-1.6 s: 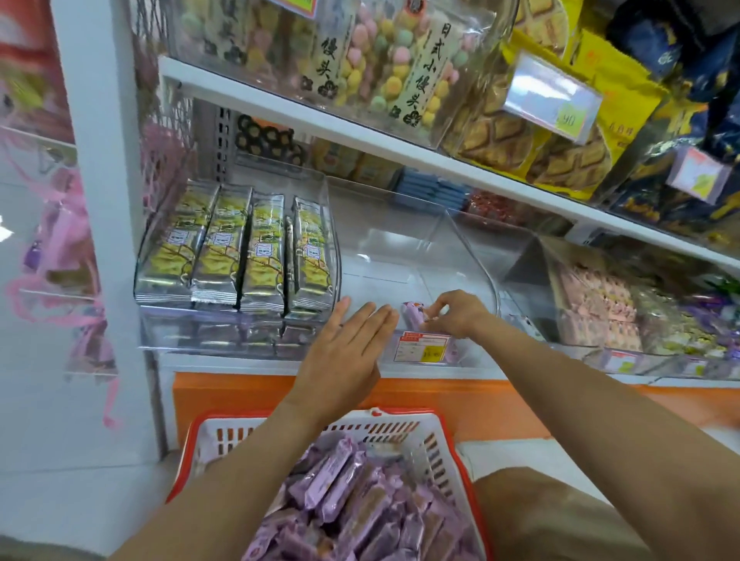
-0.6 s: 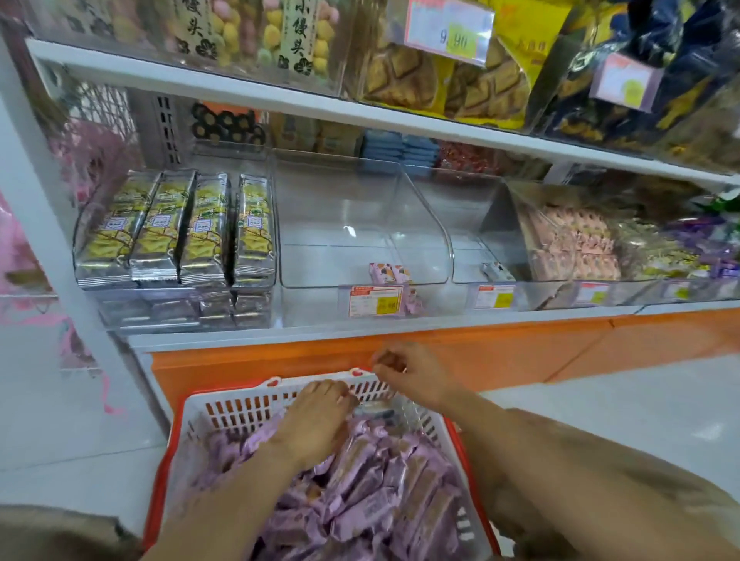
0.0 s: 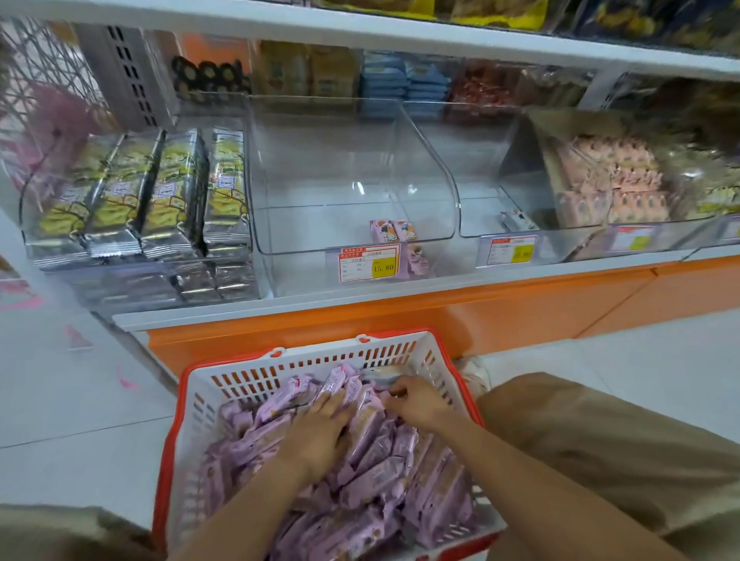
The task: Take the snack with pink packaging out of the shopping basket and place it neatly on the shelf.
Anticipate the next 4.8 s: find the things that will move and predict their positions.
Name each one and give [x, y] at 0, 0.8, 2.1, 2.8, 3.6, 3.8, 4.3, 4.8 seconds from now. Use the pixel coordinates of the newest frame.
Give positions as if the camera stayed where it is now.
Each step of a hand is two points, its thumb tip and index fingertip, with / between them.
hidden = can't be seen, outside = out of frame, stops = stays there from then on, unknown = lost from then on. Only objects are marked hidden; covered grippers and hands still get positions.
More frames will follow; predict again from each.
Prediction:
pink wrapped snack bar: [368, 419] [385, 353] [359, 227] [363, 234] stops
pink wrapped snack bar: hidden hidden [352, 431] [352, 431] [352, 431] [356, 430] [349, 373] [336, 324]
left hand: [351, 428]/[357, 393] [383, 356]/[388, 335] [301, 297]/[310, 247] [304, 299]/[312, 247] [329, 449]/[326, 405] [328, 439]/[326, 404] [355, 377]/[354, 353] [333, 329]/[349, 344]
right hand: [385, 395]/[389, 394] [386, 320]/[391, 312] [362, 228]/[364, 220] [354, 201]/[348, 207] [362, 416]/[361, 410] [366, 414]/[365, 407] [355, 339]/[358, 330] [362, 348]/[360, 317]

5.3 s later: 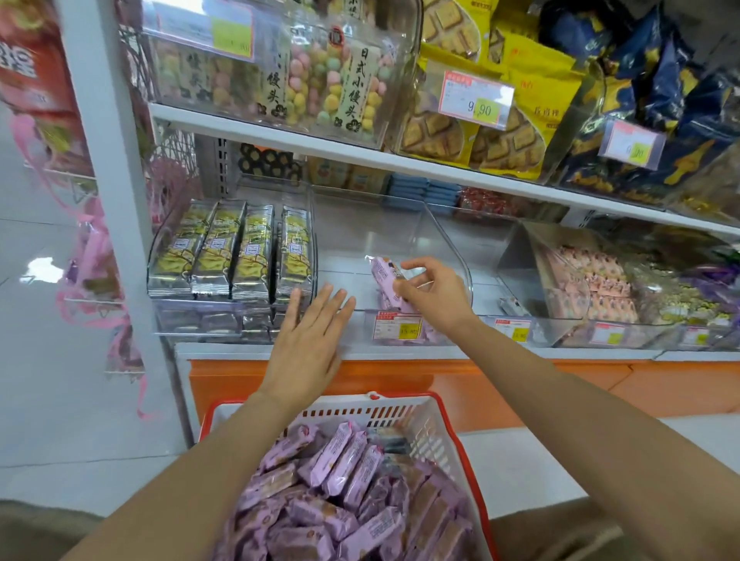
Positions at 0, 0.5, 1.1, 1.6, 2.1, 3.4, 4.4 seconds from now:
pink wrapped snack bar: [388, 285] [372, 296] [371, 302] stops
pink wrapped snack bar: [362, 477] [362, 477] [362, 477] [362, 477] [362, 477] [396, 344] [354, 301]
left hand: [331, 352]/[347, 299] [329, 352]/[347, 299] [329, 354]/[348, 302] [333, 402]/[345, 360] [310, 437]/[316, 385] [352, 357]/[360, 333] [322, 355]/[344, 299]
right hand: [396, 280]/[400, 266] [373, 307]/[383, 299] [380, 301]/[385, 304] [386, 322]/[380, 327] [372, 455]/[382, 451] [397, 358]/[410, 323] [355, 310]/[365, 301]

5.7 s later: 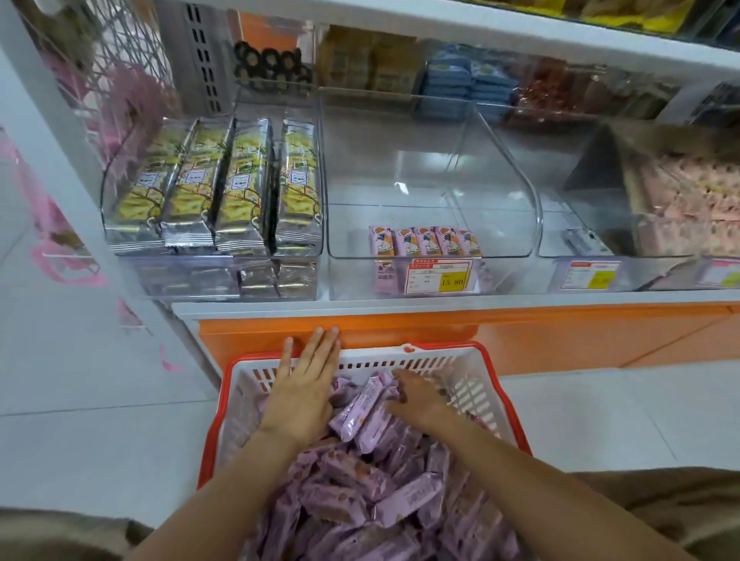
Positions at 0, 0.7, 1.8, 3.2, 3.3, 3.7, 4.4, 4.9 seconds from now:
pink wrapped snack bar: [377, 421] [390, 375] [366, 215] [366, 261] stops
pink wrapped snack bar: hidden hidden [363, 407] [363, 407] [363, 407] [357, 411] [384, 364] [402, 224]
left hand: [321, 406]/[327, 341] [388, 376]/[388, 358] [321, 311]/[339, 239] [332, 391]/[324, 334] [330, 391]/[323, 340] [324, 406]/[319, 344] [378, 357]/[383, 362] [329, 316]/[329, 247]
right hand: [389, 399]/[388, 376] [386, 357]/[395, 335] [355, 217]/[377, 191] [389, 386]/[387, 375] [379, 389]/[380, 370] [362, 392]/[369, 377] [385, 375]/[397, 325] [405, 243]/[418, 204]

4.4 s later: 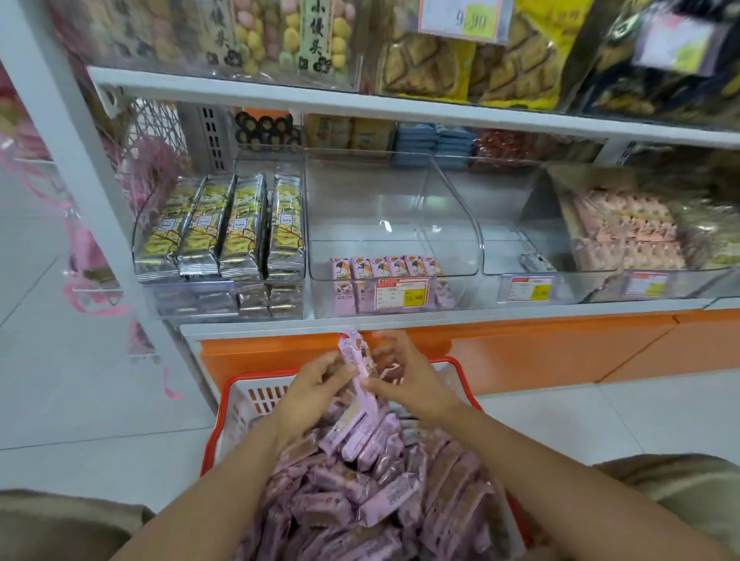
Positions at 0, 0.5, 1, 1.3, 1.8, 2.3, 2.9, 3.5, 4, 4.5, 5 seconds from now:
pink wrapped snack bar: [358, 368] [360, 249] [328, 269] [329, 286] stops
pink wrapped snack bar: hidden hidden hidden hidden [377, 442] [377, 442] [377, 442] [383, 356] [404, 291] [414, 227] [413, 238]
left hand: [355, 364]/[359, 369] [310, 326]/[310, 271] [298, 336]/[296, 267] [302, 337]/[299, 268] [329, 357]/[338, 320] [346, 394]/[346, 345] [333, 403]/[341, 358] [382, 353]/[390, 357] [360, 302]/[373, 291] [321, 299]/[324, 255] [324, 292]/[328, 258]
right hand: [360, 378]/[370, 337] [366, 264]/[374, 235] [320, 266]/[330, 253] [324, 276]/[327, 275] [344, 279]/[340, 283] [401, 421]/[399, 419] [393, 430]/[395, 433] [394, 356]/[403, 325] [415, 302]/[413, 276] [416, 227]/[415, 216] [411, 233]/[415, 227]

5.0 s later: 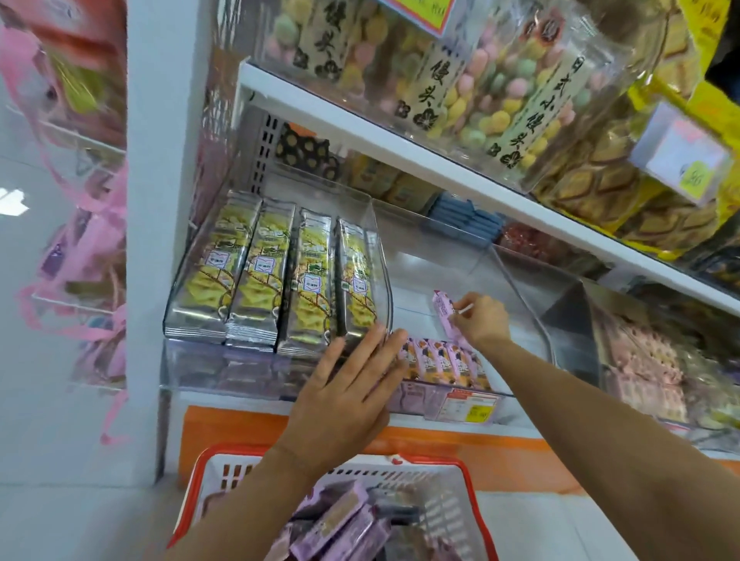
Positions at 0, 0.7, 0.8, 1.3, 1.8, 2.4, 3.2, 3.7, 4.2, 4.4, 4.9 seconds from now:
pink wrapped snack bar: hidden hidden hidden hidden hidden outside [491, 478] [489, 326] [444, 310] stops
left hand: [382, 385]/[396, 344] [373, 387]/[392, 348] [374, 388]/[393, 349] [390, 421]/[421, 372] [348, 522]/[363, 459] [357, 500]/[366, 439] [469, 462]/[478, 456] [408, 431]/[429, 375] [397, 416]/[425, 369] stops
right hand: [454, 316]/[458, 310] [460, 331]/[460, 330] [460, 330]/[461, 335] [456, 321]/[452, 316] [452, 462]/[447, 474] outside [492, 508]/[504, 444] [490, 341]/[502, 319] [444, 317]/[453, 303] [440, 321]/[447, 312] [439, 327]/[443, 315]

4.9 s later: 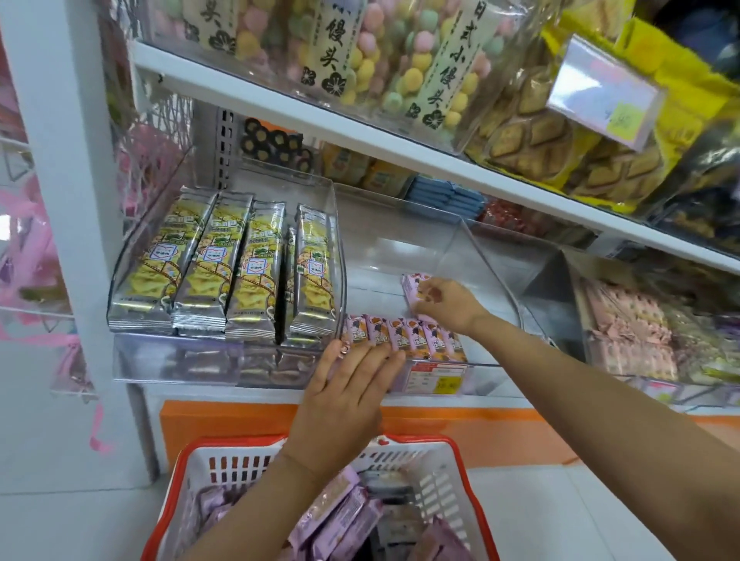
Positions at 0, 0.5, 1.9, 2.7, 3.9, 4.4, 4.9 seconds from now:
pink wrapped snack bar: [415, 294] [432, 303] stops
pink wrapped snack bar: [360, 530] [360, 530] [398, 488] [453, 317] [401, 294] [413, 299] [413, 299]
left hand: [363, 390]/[389, 345] [363, 476]/[370, 442] [392, 474]/[390, 472] [367, 411]/[381, 346] [354, 383]/[383, 341] [367, 472]/[369, 441] [281, 537]/[303, 456]
right hand: [412, 306]/[418, 294] [441, 392]/[431, 389] [400, 450]/[406, 414] [458, 334]/[465, 319] [405, 290]/[409, 283] [409, 404]/[408, 421] [364, 492]/[364, 483]

